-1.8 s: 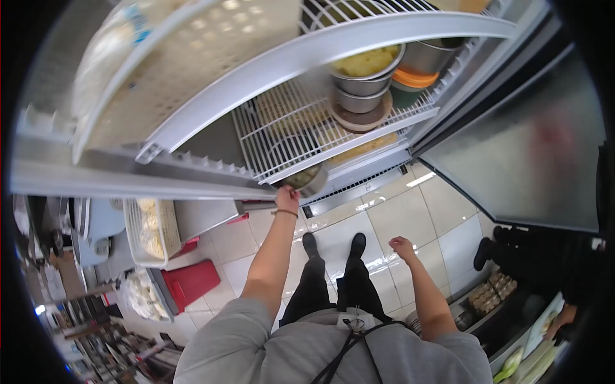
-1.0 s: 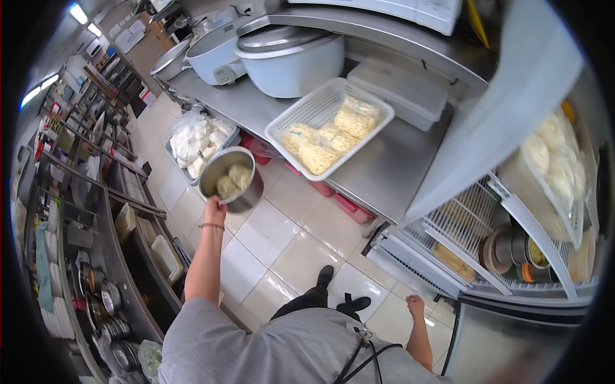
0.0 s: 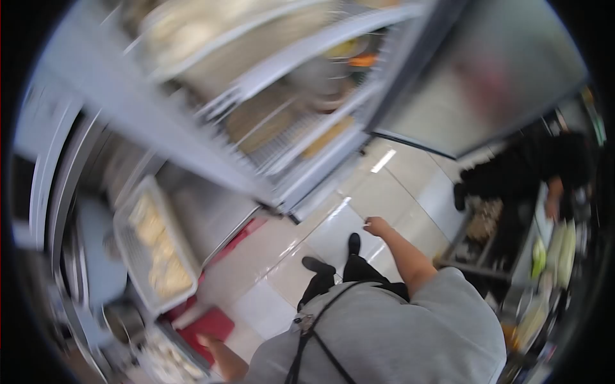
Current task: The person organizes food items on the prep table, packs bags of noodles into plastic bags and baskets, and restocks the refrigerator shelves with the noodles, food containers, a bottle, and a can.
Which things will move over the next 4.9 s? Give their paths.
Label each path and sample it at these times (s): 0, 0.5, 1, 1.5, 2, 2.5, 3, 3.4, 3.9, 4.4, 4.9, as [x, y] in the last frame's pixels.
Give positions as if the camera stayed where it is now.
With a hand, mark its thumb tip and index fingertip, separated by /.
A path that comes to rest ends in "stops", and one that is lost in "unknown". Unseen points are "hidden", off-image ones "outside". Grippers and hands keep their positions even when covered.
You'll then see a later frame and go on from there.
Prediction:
green can: hidden hidden hidden [335, 112] [335, 112] [336, 122] [337, 132] [359, 157] [443, 213] [488, 348] [490, 360]
plastic jug with red cap: hidden hidden hidden [356, 99] [356, 99] [353, 105] [351, 111] [391, 145] [477, 288] [472, 373] [481, 374]
left hand: [197, 326]/[195, 323] [342, 177]/[341, 177] [394, 203]/[393, 198] [350, 194]/[345, 189] [348, 115]/[327, 110] [324, 111]/[308, 108] [340, 136]/[319, 127] [359, 167]/[342, 142] [434, 215]/[454, 188] [483, 350]/[508, 342] [483, 365]/[503, 358]
right hand: [362, 229]/[365, 223] [458, 247]/[460, 246] [446, 295]/[444, 297] [423, 215]/[424, 212] [386, 178]/[385, 174] [348, 90]/[348, 82] [359, 94]/[363, 86] [408, 143]/[412, 136] [481, 297]/[494, 299] [480, 382]/outside [492, 382]/outside

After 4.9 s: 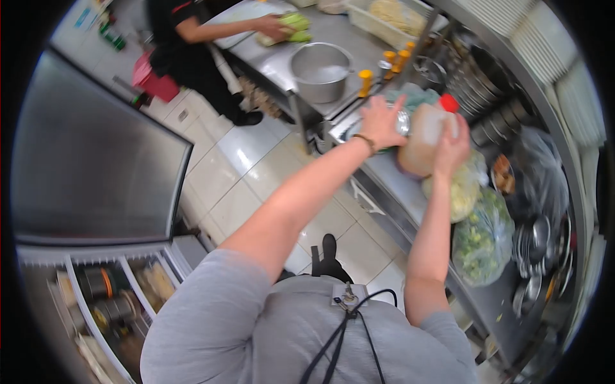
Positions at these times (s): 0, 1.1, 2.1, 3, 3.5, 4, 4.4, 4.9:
clear rectangular container of yellow food: [157, 283] [157, 283] [164, 288] [160, 342] stops
plastic carrier bag of noodle packets: hidden hidden hidden hidden hidden hidden [167, 297] [172, 317]
left hand: [402, 142]/[401, 98] [196, 315]/[202, 317] [178, 303]/[177, 303] [173, 353]/[175, 352] [162, 339]/[169, 333] [155, 303]/[153, 309] [163, 306]/[163, 307] [182, 329]/[179, 330]
right hand: [449, 121]/[458, 116] [160, 224]/[156, 217] [181, 235]/[178, 234] [167, 272]/[165, 269] [241, 207]/[242, 204] [289, 201]/[292, 199] [263, 207]/[264, 204] [159, 298]/[156, 298]

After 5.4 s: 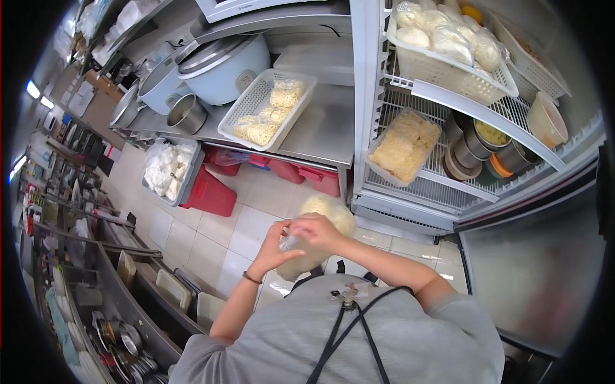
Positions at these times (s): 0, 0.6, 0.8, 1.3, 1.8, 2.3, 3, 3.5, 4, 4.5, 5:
plastic carrier bag of noodle packets: [322, 226] [263, 169] [274, 122] [303, 108] [283, 94] [293, 108] [302, 92] [304, 101] [299, 95] [252, 91] [252, 91]
packet of yellow noodles: hidden hidden hidden hidden hidden hidden hidden hidden [303, 106] [263, 76] [225, 63]
left hand: [297, 245]/[293, 232] [281, 132]/[293, 134] [301, 96]/[310, 99] [309, 98]/[313, 98] [304, 58]/[307, 58] [317, 92]/[317, 91] [311, 67]/[316, 64] [305, 94]/[309, 85] [273, 121]/[280, 122] [278, 78]/[288, 73] [243, 58]/[249, 46]
right hand: [295, 230]/[295, 228] [293, 153]/[304, 139] [303, 120]/[316, 103] [317, 84]/[323, 88] [316, 90]/[322, 89] [323, 105]/[324, 103] [320, 120]/[325, 118] [303, 151]/[308, 155] [308, 119]/[315, 107] [290, 79]/[287, 77] [247, 53]/[253, 53]

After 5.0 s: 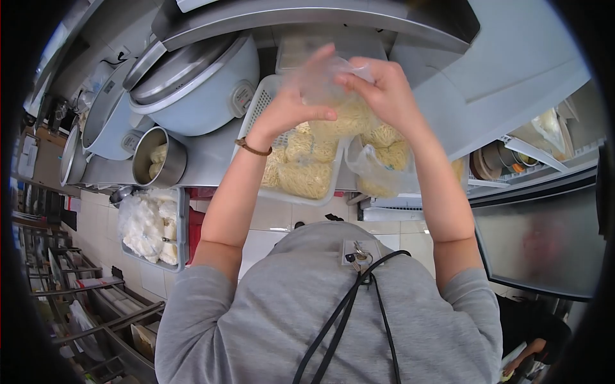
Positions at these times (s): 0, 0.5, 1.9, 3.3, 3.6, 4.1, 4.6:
plastic carrier bag of noodle packets: [382, 159] [382, 159] [382, 159] [382, 159] [382, 159] [386, 141] [398, 145]
packet of yellow noodles: [338, 113] [293, 117] [319, 179] stops
packet of yellow noodles: hidden hidden [380, 116] [323, 130] [340, 122] stops
packet of yellow noodles: hidden hidden hidden [391, 127] [391, 127] [381, 130] [393, 85]
left hand: [334, 88]/[336, 60] [280, 91]/[296, 85] [326, 174]/[328, 151] [321, 195]/[309, 152] [329, 156]/[330, 124] [377, 162]/[387, 143] [355, 93]/[351, 92]
right hand: [342, 79]/[342, 75] [325, 125]/[312, 114] [388, 136]/[382, 131] [320, 126]/[324, 123] [334, 112]/[338, 110] [384, 118]/[384, 107] [407, 104]/[416, 95]

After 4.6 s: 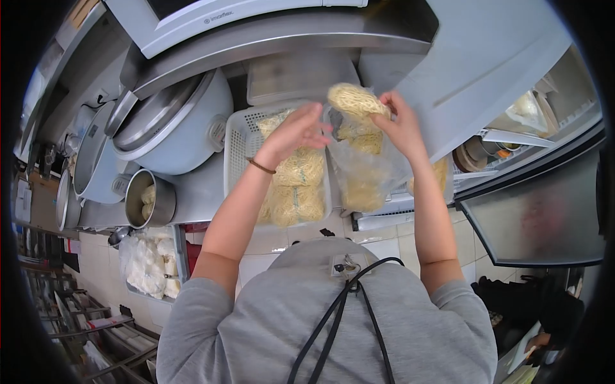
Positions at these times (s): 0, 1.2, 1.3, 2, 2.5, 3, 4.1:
large plastic carrier bag of noodle packets: hidden hidden hidden [459, 165] [459, 165] [449, 153] [470, 238]
packet of yellow noodles: [357, 102] [283, 129] stops
left hand: [320, 118]/[319, 116] [378, 169]/[384, 147] [416, 225]/[426, 209] [446, 195]/[441, 191] [426, 148]/[425, 143] [441, 121]/[435, 118] [457, 221]/[456, 223]
right hand: [374, 119]/[382, 108] [386, 228]/[408, 199] [431, 232]/[449, 218] [399, 325]/[398, 327] [346, 338]/[343, 340] [356, 332]/[353, 333] [456, 278]/[451, 278]

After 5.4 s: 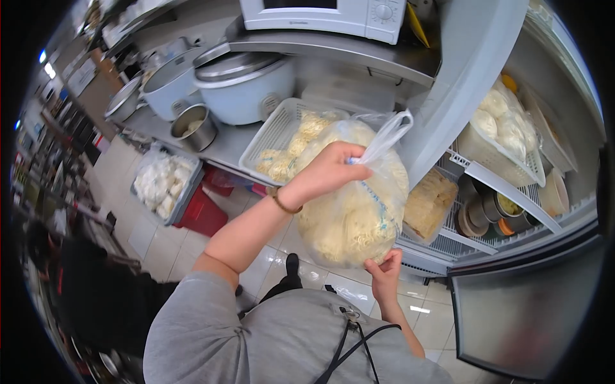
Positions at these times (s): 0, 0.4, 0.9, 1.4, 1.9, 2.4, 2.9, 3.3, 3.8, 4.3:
large plastic carrier bag of noodle packets: [351, 195] [353, 157] [349, 148] [345, 143] stops
packet of yellow noodles: hidden hidden hidden hidden hidden [356, 142] [359, 143] [348, 156] [324, 79] [286, 106]
packet of yellow noodles: hidden hidden hidden hidden hidden [354, 153] [351, 157] [364, 161] [363, 116] [290, 100]
left hand: [369, 171]/[374, 168] [379, 130]/[381, 130] [366, 115]/[372, 115] [361, 124]/[364, 122] [366, 101]/[373, 98] [337, 118]/[336, 114] [349, 146]/[360, 138] [348, 151]/[360, 145] [313, 87]/[327, 72] [284, 111]/[285, 89]
right hand: [367, 262]/[386, 257] [349, 204]/[359, 209] [378, 135]/[381, 132] [400, 96]/[401, 92] [335, 178]/[343, 175] [336, 175]/[344, 177] [351, 175]/[358, 161] [368, 177]/[376, 162] [368, 135]/[384, 120] [293, 97]/[308, 80]

